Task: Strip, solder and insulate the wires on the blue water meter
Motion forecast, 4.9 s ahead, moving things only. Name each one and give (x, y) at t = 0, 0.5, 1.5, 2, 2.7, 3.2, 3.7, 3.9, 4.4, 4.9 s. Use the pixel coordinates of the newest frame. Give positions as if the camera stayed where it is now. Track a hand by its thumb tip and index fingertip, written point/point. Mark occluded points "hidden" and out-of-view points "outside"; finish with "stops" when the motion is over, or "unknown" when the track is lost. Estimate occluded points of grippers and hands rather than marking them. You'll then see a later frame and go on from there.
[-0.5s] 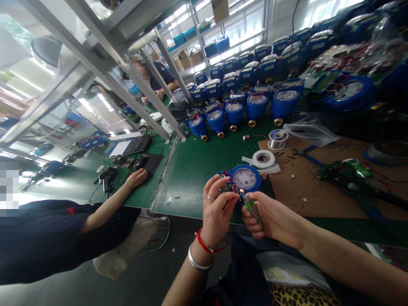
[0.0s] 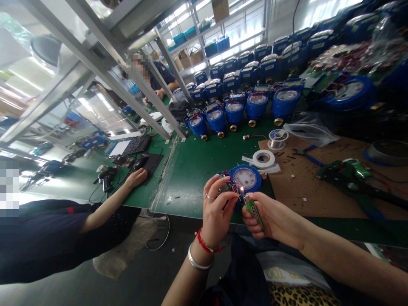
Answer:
green lighter: (254, 212) (255, 210) (311, 186) stops
left hand: (234, 198)/(238, 197) (234, 198)/(238, 198) (235, 194)/(238, 193) (236, 199)/(232, 190) (236, 193)/(238, 195) (242, 192)/(245, 190) (249, 195)/(247, 187) (245, 190)/(247, 192) (239, 192)/(241, 192) (245, 192)/(247, 191)
right hand: (246, 195)/(249, 216) (246, 192)/(250, 216) (245, 191)/(240, 188) (250, 192)/(241, 181) (244, 190)/(240, 189) (262, 188)/(248, 180) (268, 187)/(256, 180) (269, 187)/(257, 181) (269, 181)/(259, 175) (267, 183)/(256, 177)

